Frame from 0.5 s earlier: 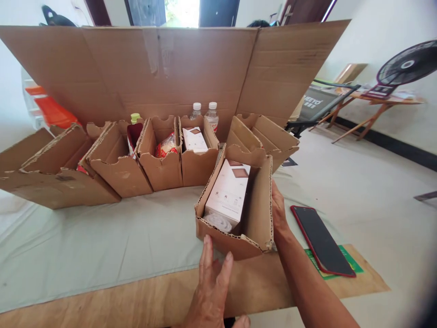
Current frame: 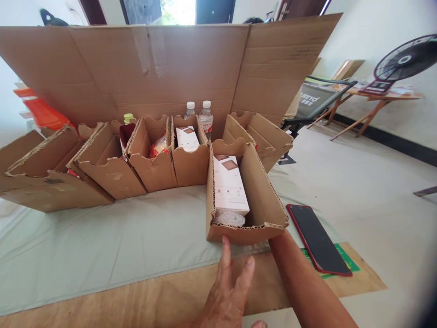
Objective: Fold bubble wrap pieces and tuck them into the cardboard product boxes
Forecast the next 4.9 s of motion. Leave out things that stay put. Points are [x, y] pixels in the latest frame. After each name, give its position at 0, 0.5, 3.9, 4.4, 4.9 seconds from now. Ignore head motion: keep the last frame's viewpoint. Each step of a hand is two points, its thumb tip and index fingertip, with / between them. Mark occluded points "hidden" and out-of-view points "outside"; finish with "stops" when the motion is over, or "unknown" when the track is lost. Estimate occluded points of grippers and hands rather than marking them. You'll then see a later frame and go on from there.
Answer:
bubble wrap piece: [229, 219] [235, 194] hidden hidden hidden
cardboard box holding a white carton: [239, 196] [242, 181] hidden hidden hidden
bubble wrap piece: hidden hidden outside outside [33, 259]
left hand: [253, 326]/[250, 259] [250, 277]/[254, 227] outside/[13, 226] outside [82, 259]/[72, 237]

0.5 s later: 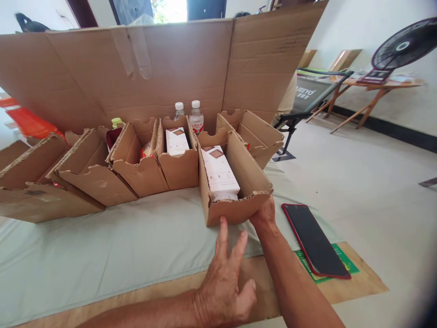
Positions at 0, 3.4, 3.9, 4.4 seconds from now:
bubble wrap piece: hidden outside outside [6, 276]
left hand: [242, 283]/[243, 231] outside outside [64, 271]/[53, 249]

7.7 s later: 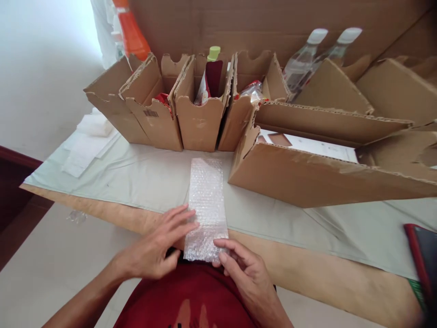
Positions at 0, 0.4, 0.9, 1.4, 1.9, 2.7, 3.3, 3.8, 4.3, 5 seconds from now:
cardboard box holding a white carton: [318, 162] [318, 162] [318, 162] [318, 162] [318, 162] [318, 162] [318, 162] [318, 162] [318, 162] [292, 186]
bubble wrap piece: [207, 210] [205, 191] [201, 199] [202, 194] [202, 195] [221, 236] outside [394, 171] [389, 172] [394, 217]
left hand: [174, 242]/[200, 225] [190, 205]/[194, 190] [188, 220]/[195, 209] [190, 218]/[195, 205] [187, 199]/[187, 188] [215, 240]/[222, 230] [215, 220]/[219, 216] [215, 223]/[223, 219] [215, 220]/[222, 220] [236, 200]/[229, 176]
right hand: [219, 248]/[211, 243] [224, 233]/[219, 217] [212, 217]/[204, 216] [212, 218]/[205, 213] [212, 209]/[205, 203] [235, 242]/[229, 233] outside [397, 170]/[421, 175] [434, 161]/[431, 177] [363, 232]/[360, 217]

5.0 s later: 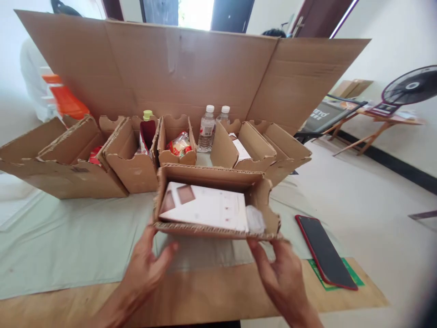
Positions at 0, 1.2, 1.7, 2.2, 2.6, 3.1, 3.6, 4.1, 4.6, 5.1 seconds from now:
cardboard box holding a white carton: [215, 208] [239, 212] [242, 202] [240, 199] [231, 192] [228, 191] [220, 175] [210, 163] [211, 152] [209, 151]
left hand: [168, 236]/[163, 213] [193, 208]/[186, 184] [210, 240]/[202, 200] [204, 240]/[203, 198] [202, 235]/[201, 195] [195, 230]/[199, 194] [200, 224]/[197, 195] [195, 221]/[195, 196] [195, 223]/[196, 200] [195, 225]/[201, 208]
right hand: [246, 235]/[244, 224] [257, 268]/[271, 252] [249, 244]/[255, 240] [243, 244]/[251, 245] [233, 233]/[244, 230] [227, 235]/[240, 234] [221, 207]/[229, 209] [200, 208]/[198, 200] [216, 175]/[219, 157] [217, 175]/[210, 169]

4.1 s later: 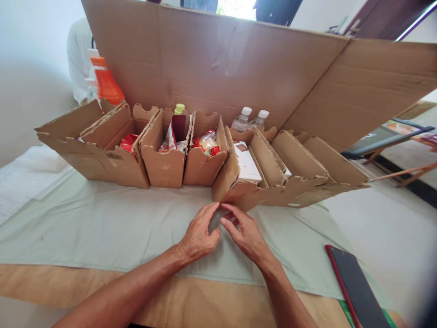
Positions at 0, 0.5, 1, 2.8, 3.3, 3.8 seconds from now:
cardboard box holding a white carton: [246, 173] [249, 161] [247, 160] [242, 159] stops
bubble wrap piece: hidden hidden hidden [16, 157] [40, 153] [37, 202]
left hand: [216, 230]/[219, 203] [216, 232]/[219, 207] [215, 234]/[222, 216] [69, 197]/[71, 184] [46, 154]/[43, 153] [17, 218]/[29, 212]
right hand: [225, 219]/[221, 208] [251, 187]/[257, 168] [252, 187]/[243, 179] unknown

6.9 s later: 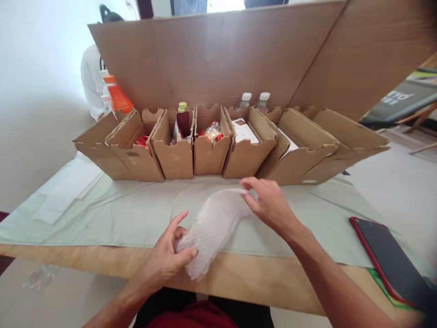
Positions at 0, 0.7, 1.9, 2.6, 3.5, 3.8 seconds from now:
bubble wrap piece: [212, 228] [211, 219] [221, 230] [224, 230] [221, 228] [228, 244]
left hand: [194, 245]/[185, 214] [179, 267]/[185, 232] [199, 241]/[207, 230] [211, 234]/[217, 226] [220, 238]/[223, 230] [218, 235]/[225, 233]
right hand: [241, 192]/[236, 187] [210, 256]/[200, 249] [227, 249]/[222, 239] [228, 249]/[225, 237] [228, 235]/[225, 230] [230, 239]/[224, 225]

